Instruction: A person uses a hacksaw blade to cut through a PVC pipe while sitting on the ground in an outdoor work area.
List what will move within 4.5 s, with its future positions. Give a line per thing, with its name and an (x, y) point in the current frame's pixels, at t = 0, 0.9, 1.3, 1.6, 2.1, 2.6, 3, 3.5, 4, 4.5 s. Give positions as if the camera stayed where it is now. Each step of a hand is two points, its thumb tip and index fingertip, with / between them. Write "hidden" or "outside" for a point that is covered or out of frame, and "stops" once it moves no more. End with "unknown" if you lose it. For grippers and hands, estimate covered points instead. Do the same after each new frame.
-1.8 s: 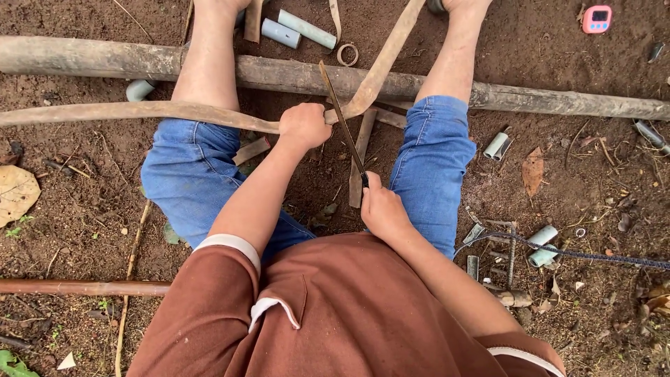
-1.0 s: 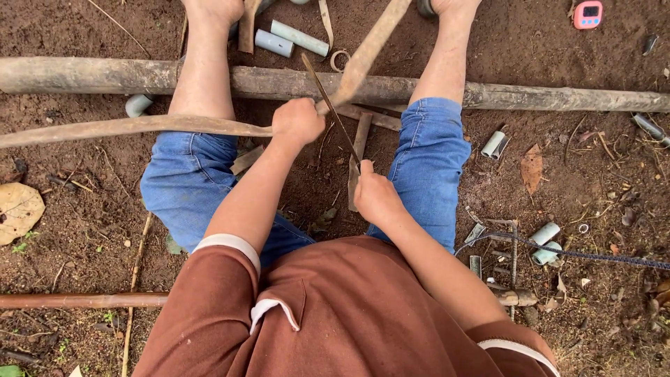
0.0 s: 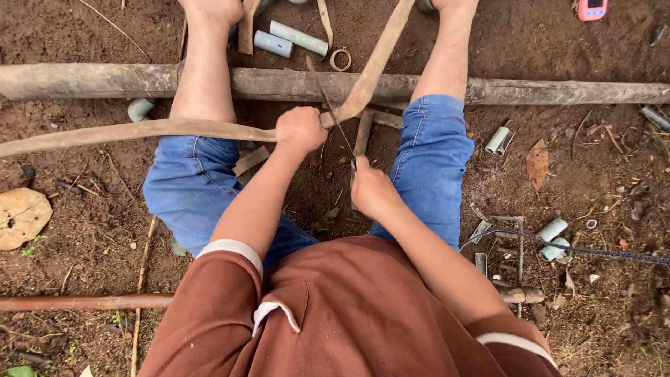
hacksaw blade: (333, 115) (341, 118) (343, 113) (340, 101) (336, 92) (335, 94) (332, 96) (340, 105) (339, 102) (338, 99)
long bent tan PVC pipe: (300, 128) (306, 126) (307, 121) stops
left hand: (317, 128)/(314, 125) (325, 127)/(319, 116) (327, 124)/(323, 112) (330, 124)/(325, 113) (327, 124)/(322, 121) stops
right hand: (359, 173)/(360, 163) (367, 179)/(369, 163) (366, 173)/(368, 160) (364, 162)/(365, 150) (359, 158)/(362, 142) (356, 158)/(360, 144) (356, 155)/(361, 141) (362, 167)/(365, 155) stops

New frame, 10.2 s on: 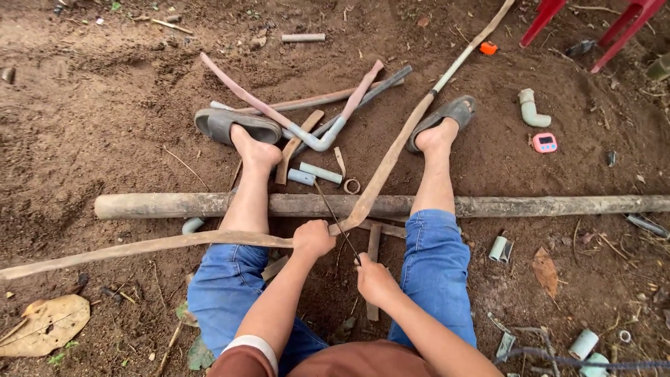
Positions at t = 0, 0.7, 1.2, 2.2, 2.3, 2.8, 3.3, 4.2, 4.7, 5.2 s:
hacksaw blade: (337, 223) (337, 224) (338, 224) (336, 222) (338, 222) (339, 218) (336, 217) (335, 217) (342, 206) (334, 228)
long bent tan PVC pipe: (313, 237) (313, 240) (313, 237) (313, 238) (315, 237) (318, 232) (315, 235) (314, 237) (300, 230) (299, 231)
left hand: (326, 239)/(322, 239) (326, 241)/(322, 241) (326, 239)/(322, 238) (327, 241)/(322, 240) (329, 240)/(323, 238) (331, 236)/(327, 233) (328, 237)/(324, 235) (329, 236)/(324, 232) (316, 226)/(310, 225) (317, 223)/(310, 225)
right hand: (362, 274)/(362, 268) (361, 275)/(360, 267) (363, 272)/(362, 268) (360, 270)/(361, 268) (361, 268)/(363, 266) (366, 265)/(366, 260) (357, 263)/(356, 258) (355, 253)/(347, 261) (371, 260)/(360, 271) (370, 273)/(361, 284)

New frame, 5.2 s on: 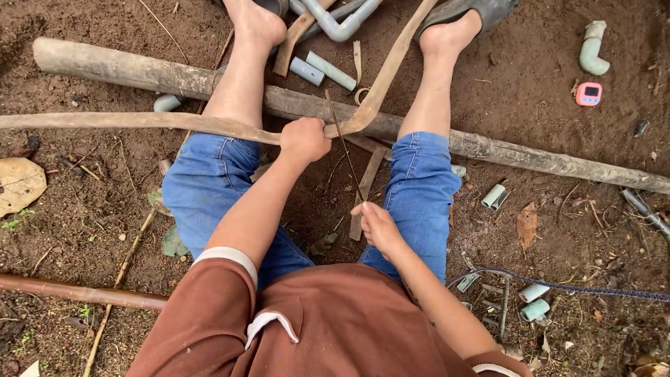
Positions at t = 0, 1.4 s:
hacksaw blade: (344, 147) (345, 131)
right hand: (368, 204)/(354, 212) (362, 179)/(351, 193)

